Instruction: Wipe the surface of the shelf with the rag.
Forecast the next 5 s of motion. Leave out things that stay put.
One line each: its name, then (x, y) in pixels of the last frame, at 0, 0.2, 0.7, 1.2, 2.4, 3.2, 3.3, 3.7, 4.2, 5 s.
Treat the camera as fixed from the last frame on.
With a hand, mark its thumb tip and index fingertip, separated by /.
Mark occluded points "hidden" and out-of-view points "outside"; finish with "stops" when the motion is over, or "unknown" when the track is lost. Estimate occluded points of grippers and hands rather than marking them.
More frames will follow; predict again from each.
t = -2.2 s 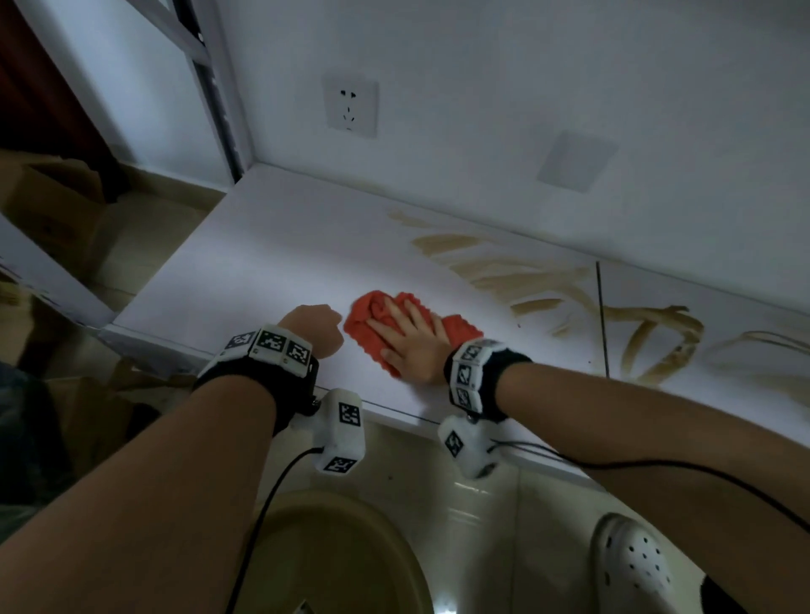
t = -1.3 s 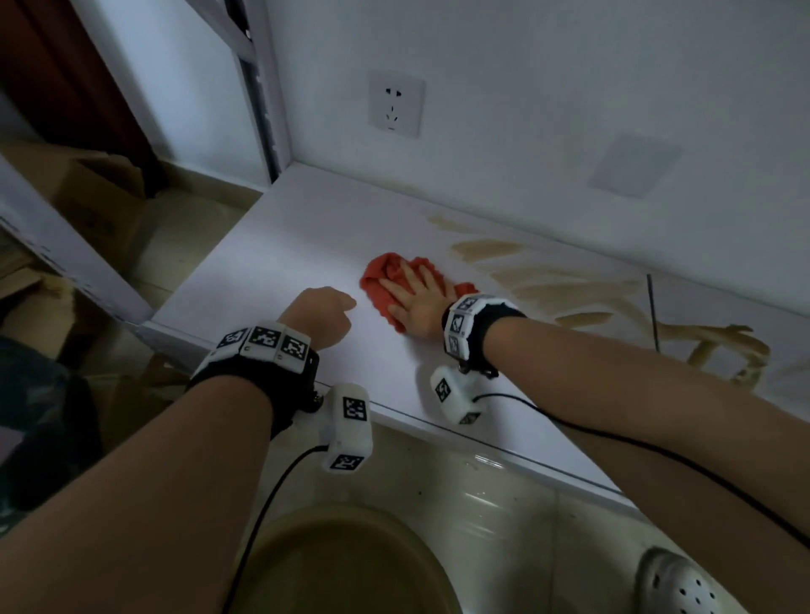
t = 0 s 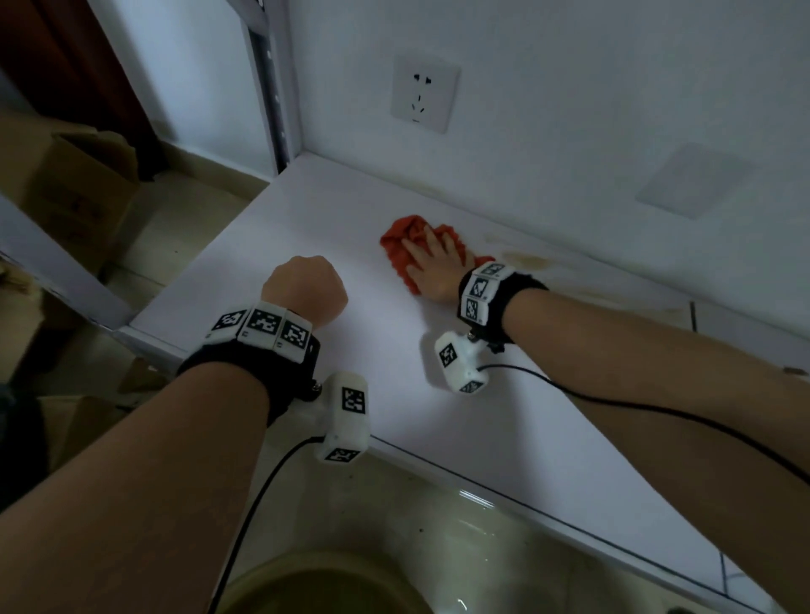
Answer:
red rag: (424, 251) (434, 231) (403, 259) (475, 269) (472, 365) (487, 382) (494, 361) (571, 397) (575, 366) (639, 381)
left hand: (325, 283)/(321, 299) (327, 286)/(330, 295) (332, 290)/(326, 303) (334, 312)/(344, 314) (386, 365)/(386, 378) (388, 373)/(380, 370) (387, 371)/(383, 375) (395, 371)/(398, 388) (429, 363)/(427, 335) (472, 376)/(476, 363)
right hand: (409, 265)/(406, 237) (419, 246)/(417, 223) (388, 277)/(383, 248) (456, 286)/(455, 255) (452, 390)/(437, 345) (466, 412)/(447, 367) (473, 385)/(459, 345) (543, 427)/(530, 375) (551, 387)/(542, 346) (612, 398)/(598, 357)

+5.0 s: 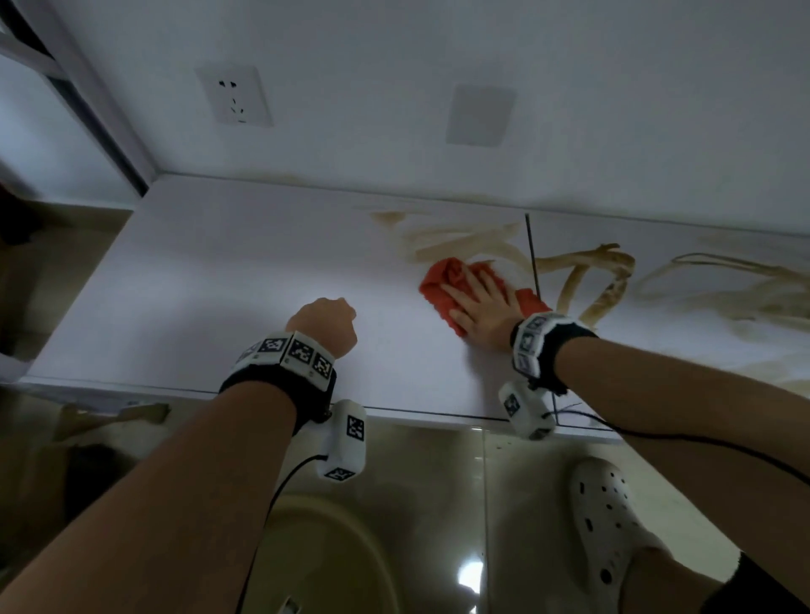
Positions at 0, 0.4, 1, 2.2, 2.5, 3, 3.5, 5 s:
red rag: (470, 292) (436, 323) (489, 331) (393, 352) (393, 320) (420, 394) (385, 359) (367, 325)
left hand: (335, 328)/(345, 317) (338, 327)/(340, 329) (338, 332)/(344, 323) (315, 241)/(361, 277) (306, 251)/(308, 297) (371, 390)/(364, 392) (335, 230)/(382, 253) (304, 215)/(338, 227)
right hand: (447, 311)/(443, 283) (423, 346)/(404, 320) (476, 358)/(457, 320) (418, 234)/(367, 241) (477, 192)/(436, 174) (504, 159)/(469, 176) (447, 214)/(403, 276) (390, 323)/(384, 290)

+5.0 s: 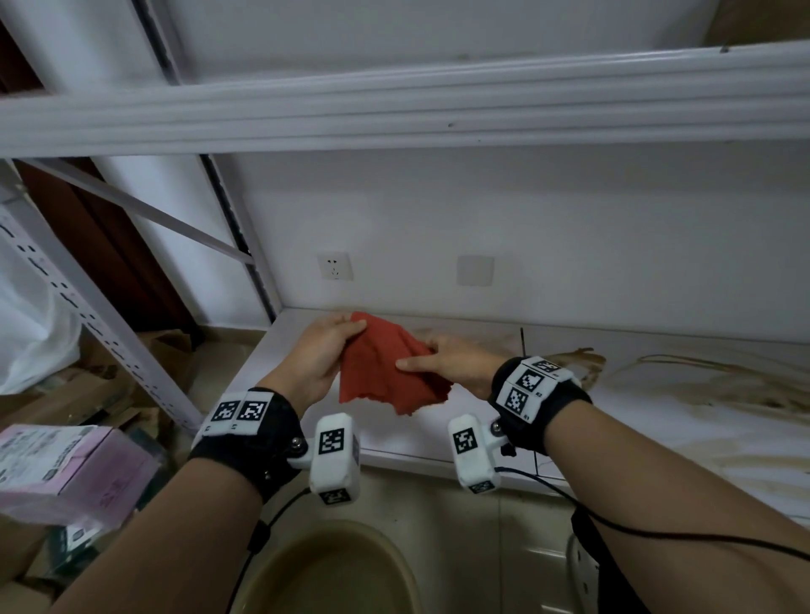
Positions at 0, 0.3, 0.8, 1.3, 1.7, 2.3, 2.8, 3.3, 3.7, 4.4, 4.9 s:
red rag: (386, 363) (426, 367) (501, 366) (591, 366) (544, 359) (476, 366) (454, 396) (495, 374) (460, 379) (479, 373) (443, 390)
left hand: (367, 325)/(376, 328) (388, 334)/(385, 322) (472, 353)/(485, 315) (552, 350)/(577, 311) (460, 337)/(477, 320) (408, 365)/(417, 359) (392, 391)/(395, 375) (397, 391)/(395, 380) (405, 396)/(404, 383) stops
right hand: (393, 361)/(396, 355) (416, 344)/(420, 346) (481, 325)/(477, 325) (596, 371)/(570, 302) (543, 357)/(522, 331) (472, 366)/(470, 361) (449, 414)/(440, 387) (488, 397)/(481, 366) (453, 405)/(437, 375) (468, 396)/(456, 366) (425, 408)/(419, 390)

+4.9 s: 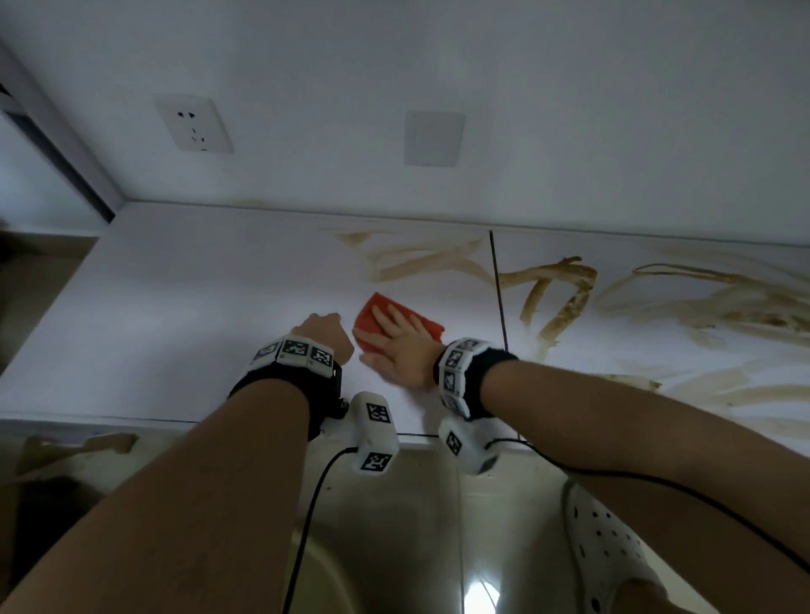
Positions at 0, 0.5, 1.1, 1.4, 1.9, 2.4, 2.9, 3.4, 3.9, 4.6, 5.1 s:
red rag: (391, 328) (403, 330) (422, 308) (361, 301) (380, 315) (418, 275) (365, 273) (351, 306) (388, 290) (390, 256) (344, 270)
left hand: (333, 342)/(331, 320) (324, 331)/(324, 313) (309, 329)/(313, 310) (305, 332)/(312, 310) (299, 323)/(305, 298) (291, 324)/(298, 300) (285, 325)/(293, 297) (280, 323)/(293, 302) (280, 319)/(296, 305) stops
right hand: (365, 358)/(356, 328) (392, 359)/(369, 335) (405, 332)/(388, 305) (343, 318)/(329, 297) (362, 340)/(344, 315) (397, 288)/(388, 264) (342, 288)/(333, 267) (328, 325)/(315, 301) (358, 299)/(357, 275) (368, 267)/(367, 241) (324, 283)/(316, 261)

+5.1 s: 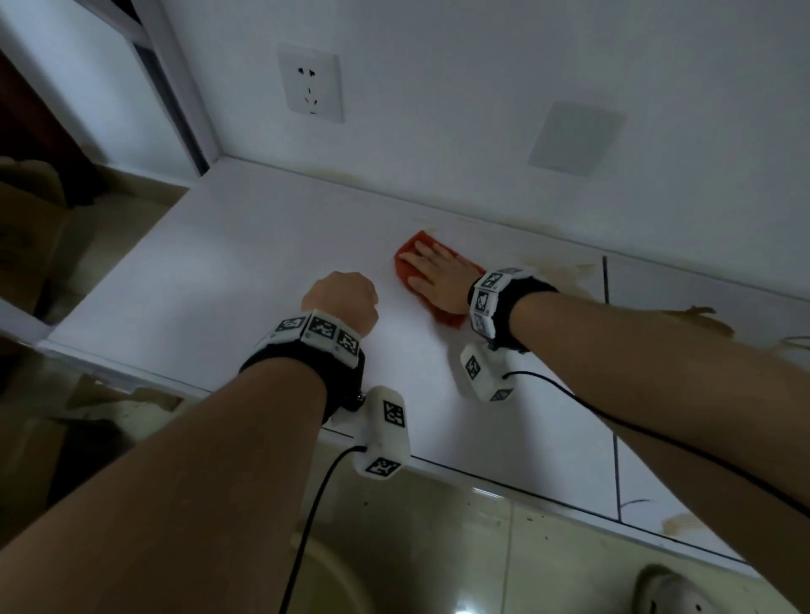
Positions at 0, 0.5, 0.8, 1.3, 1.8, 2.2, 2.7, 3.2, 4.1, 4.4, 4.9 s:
red rag: (433, 270) (418, 263) (414, 230) (410, 257) (482, 232) (434, 225) (365, 228) (444, 252) (442, 296) (525, 300) (530, 313)
left hand: (359, 305)/(372, 297) (335, 297)/(345, 293) (319, 302)/(321, 304) (324, 305)/(325, 305) (325, 306)/(323, 295) (294, 299)/(317, 276) (297, 297)/(320, 278) (309, 306)/(317, 284) (378, 302)/(383, 287) (401, 302)/(409, 285) (438, 292)/(443, 279)
right hand: (409, 280)/(403, 254) (415, 302)/(389, 269) (403, 261)/(388, 231) (406, 288)/(389, 259) (456, 257)/(458, 229) (414, 247)/(411, 222) (361, 246)/(345, 224) (433, 283)/(417, 252) (438, 332)/(412, 302) (515, 325)/(492, 303) (511, 348)/(492, 305)

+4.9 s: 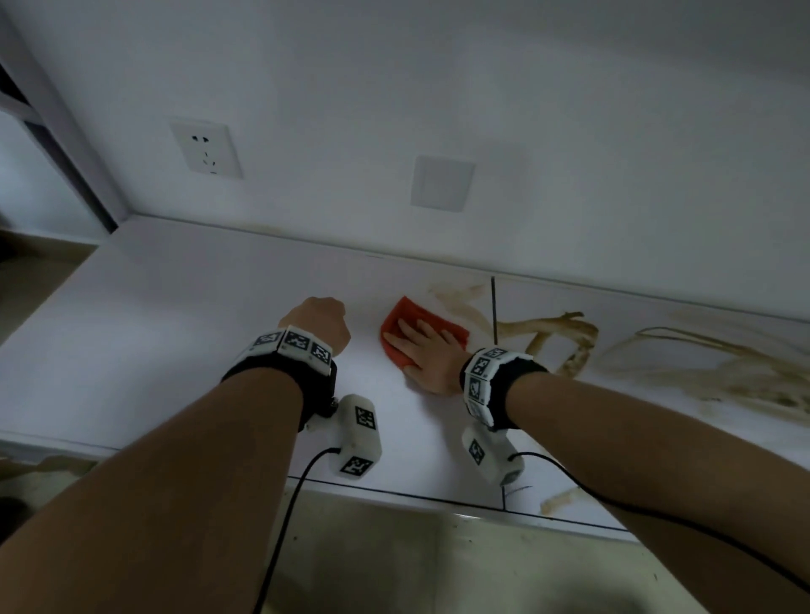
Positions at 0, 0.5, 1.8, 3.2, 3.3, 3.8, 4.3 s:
red rag: (419, 334) (416, 319) (398, 315) (444, 290) (403, 297) (460, 290) (375, 268)
left hand: (329, 326)/(338, 313) (351, 342)/(358, 331) (348, 338)/(354, 325) (341, 337)/(352, 325) (339, 338)/(351, 325) (333, 342)/(354, 323) (275, 332)/(279, 339)
right hand: (404, 367)/(386, 331) (407, 352)/(384, 318) (387, 352)/(363, 315) (422, 310)/(417, 283) (380, 321)/(372, 295) (440, 305)/(436, 280) (358, 287)/(351, 265)

